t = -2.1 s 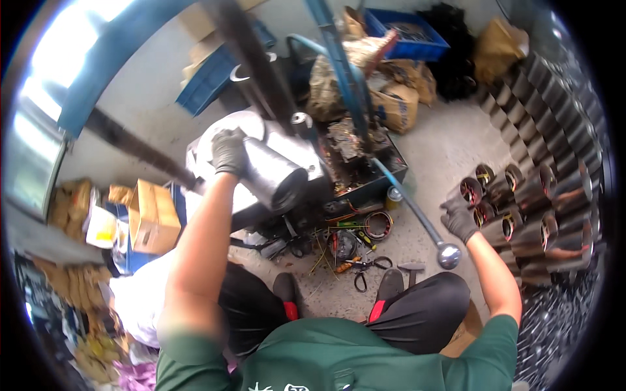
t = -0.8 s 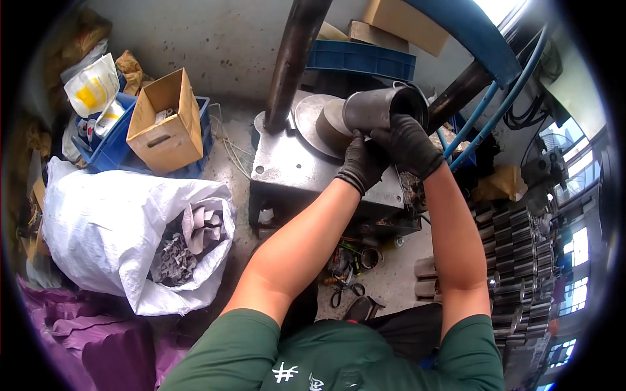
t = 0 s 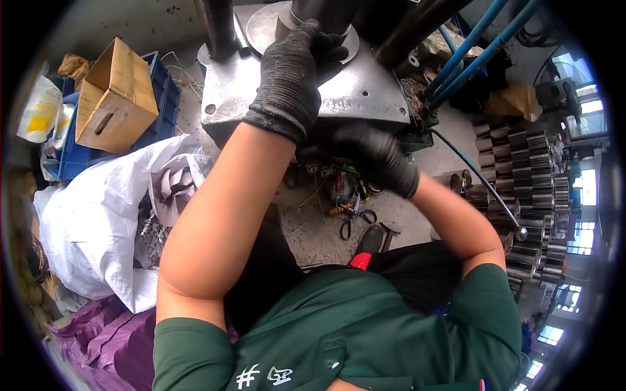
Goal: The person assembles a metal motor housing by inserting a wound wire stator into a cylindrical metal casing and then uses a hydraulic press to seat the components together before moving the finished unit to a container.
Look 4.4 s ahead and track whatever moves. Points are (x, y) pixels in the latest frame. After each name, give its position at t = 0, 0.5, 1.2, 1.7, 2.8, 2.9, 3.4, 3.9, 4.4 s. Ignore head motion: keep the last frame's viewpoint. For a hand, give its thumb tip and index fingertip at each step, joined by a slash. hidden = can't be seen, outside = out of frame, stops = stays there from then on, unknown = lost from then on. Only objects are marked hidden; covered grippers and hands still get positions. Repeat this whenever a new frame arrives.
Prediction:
wound stator with red coils: (379, 182) (376, 180) (394, 188) (448, 151) (458, 148) (462, 149) (459, 149) (460, 151) (460, 155)
left hand: (313, 22)/(329, 31) (372, 58)/(387, 79) (404, 90)/(405, 104) (417, 151)/(410, 135) (404, 138)/(400, 131) (406, 142)/(401, 121) (428, 171)/(430, 161) (418, 140)/(413, 134) (410, 124)/(403, 102)
right hand: (351, 151)/(342, 140) (368, 195)/(371, 186) (409, 176)/(397, 185) (479, 163)/(458, 153) (484, 166)/(468, 159) (487, 167)/(470, 160) (479, 167)/(464, 160) (487, 167)/(473, 163) (488, 168)/(472, 163)

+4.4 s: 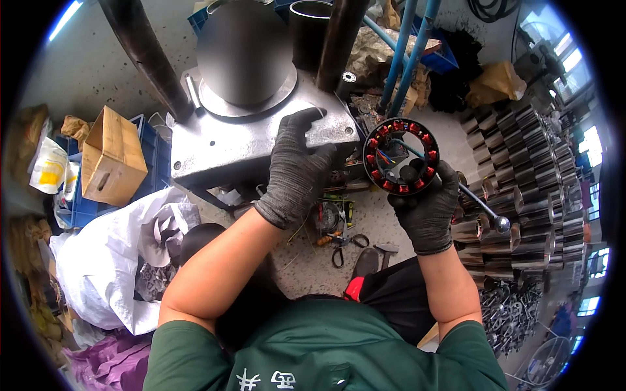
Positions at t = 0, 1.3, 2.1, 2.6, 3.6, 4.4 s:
wound stator with red coils: (401, 156) (377, 148) (388, 182) (382, 192) (377, 150) outside
left hand: (335, 142)/(326, 123) (361, 168)/(347, 139) (367, 173)/(377, 139) (364, 181)/(367, 162) (362, 204)/(356, 158) (241, 11)/(218, 1)
right hand: (442, 161)/(420, 161) (403, 168)/(414, 125) (428, 157)/(385, 146) (414, 158)/(366, 156) (412, 128)/(358, 114) (334, 183)/(325, 175)

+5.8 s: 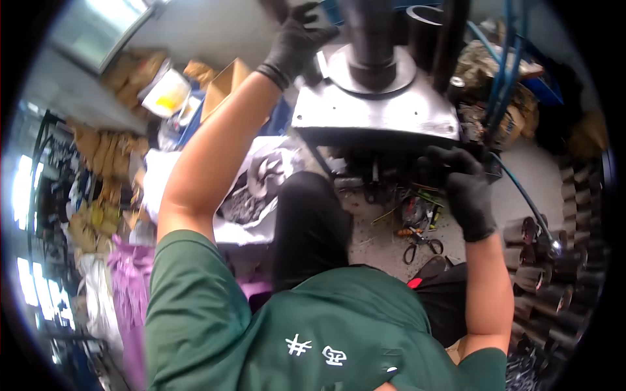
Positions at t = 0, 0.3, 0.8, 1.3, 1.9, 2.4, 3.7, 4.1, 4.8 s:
shiny steel motor casing: hidden hidden hidden hidden hidden hidden (430, 205) (429, 199) (418, 210)
grey wrapping paper: hidden hidden hidden hidden hidden hidden (422, 155) (449, 196) (373, 223)
small purple woven sack: (252, 291) (252, 291) (253, 326) (258, 331) (253, 328) (244, 313) (253, 293) stops
left hand: (332, 31)/(314, 8) (261, 227)/(267, 228) (248, 308)/(249, 310) (269, 347)/(270, 343) (248, 340)/(244, 338) (280, 330)/(278, 325) (418, 188)/(433, 163) (394, 204)/(416, 185) (401, 192)/(399, 176)
right hand: (443, 179)/(432, 156) (468, 181)/(459, 174) (479, 210)/(479, 196) (497, 196)/(490, 202) (498, 210)/(497, 210) (460, 238)/(461, 230) (465, 190)/(464, 177) (476, 187)/(468, 178) (373, 248)/(366, 239)

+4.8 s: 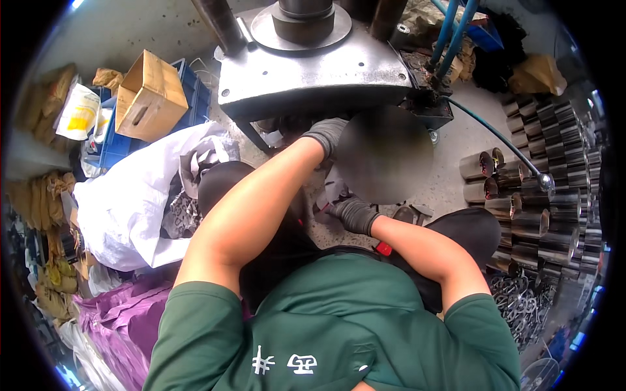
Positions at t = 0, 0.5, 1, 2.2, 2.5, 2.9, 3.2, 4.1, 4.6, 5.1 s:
shiny steel motor casing: (377, 166) (336, 207) (336, 207) (339, 206) (341, 201) (325, 143) (381, 122) outside outside outside
grey wrapping paper: (334, 191) (369, 131) (347, 205) (188, 164) stops
blue press lever with steel ball knob: (501, 135) (501, 135) (501, 135) (501, 135) (501, 135) (501, 135) (501, 135) (502, 81) (503, 91) (505, 104)
left hand: (358, 151)/(350, 135) (378, 148)/(379, 114) (399, 151)/(416, 103) (175, 174)/(174, 167) (193, 177)/(191, 166) (253, 161)/(241, 109) (361, 149)/(363, 94) outside unknown
right hand: (338, 216)/(327, 209) (387, 123)/(390, 106) (413, 101)/(394, 94) (349, 211)/(360, 205) (352, 217)/(357, 215) (348, 149)/(340, 124) (421, 154)/(413, 116) (528, 67)/(549, 65) (531, 71)/(544, 65) (542, 79)/(539, 74)

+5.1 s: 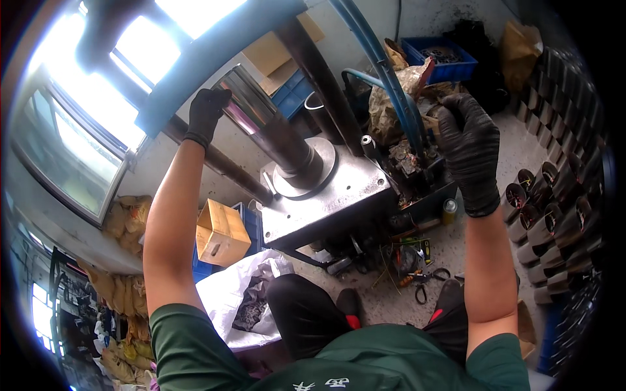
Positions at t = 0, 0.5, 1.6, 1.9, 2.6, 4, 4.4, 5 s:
blue press lever with steel ball knob: (441, 159) (448, 171) (461, 205) (465, 204) (455, 193) (463, 198) (462, 195) (469, 204)
left hand: (228, 89)/(223, 96) (248, 136)/(235, 135) (303, 173)/(286, 161) stops
right hand: (446, 108)/(444, 104) (446, 146)/(448, 130) (465, 276)/(477, 272) (474, 268)/(481, 264) (483, 229)/(474, 223) (480, 261)/(477, 253) (481, 255)/(476, 245) (475, 272)/(480, 265)

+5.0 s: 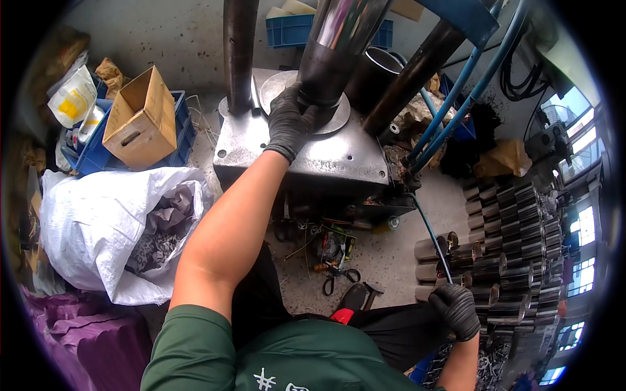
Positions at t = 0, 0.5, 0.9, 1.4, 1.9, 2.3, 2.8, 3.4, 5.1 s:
dark steel guide sleeve: (325, 74) (324, 76) (324, 78) (325, 80) (323, 80) (324, 80) (324, 80) (324, 83) (312, 81)
blue press lever with steel ball knob: (434, 239) (436, 237) (437, 232) (437, 228) (437, 229) (438, 232) (437, 229) (438, 227) (469, 178)
left hand: (311, 107)/(301, 83) (312, 107)/(302, 83) (311, 107)/(300, 83) (313, 107)/(302, 83) (312, 107)/(301, 83) (312, 106)/(302, 83) (314, 106)/(304, 83) (315, 106)/(303, 83) (264, 133)/(252, 114)
right hand: (431, 298)/(435, 294) (439, 297)/(438, 291) (449, 288)/(445, 273) (451, 285)/(446, 272) (452, 283)/(447, 272) (452, 285)/(447, 277) (456, 281)/(450, 278) (457, 280)/(452, 272) (514, 136)/(512, 116)

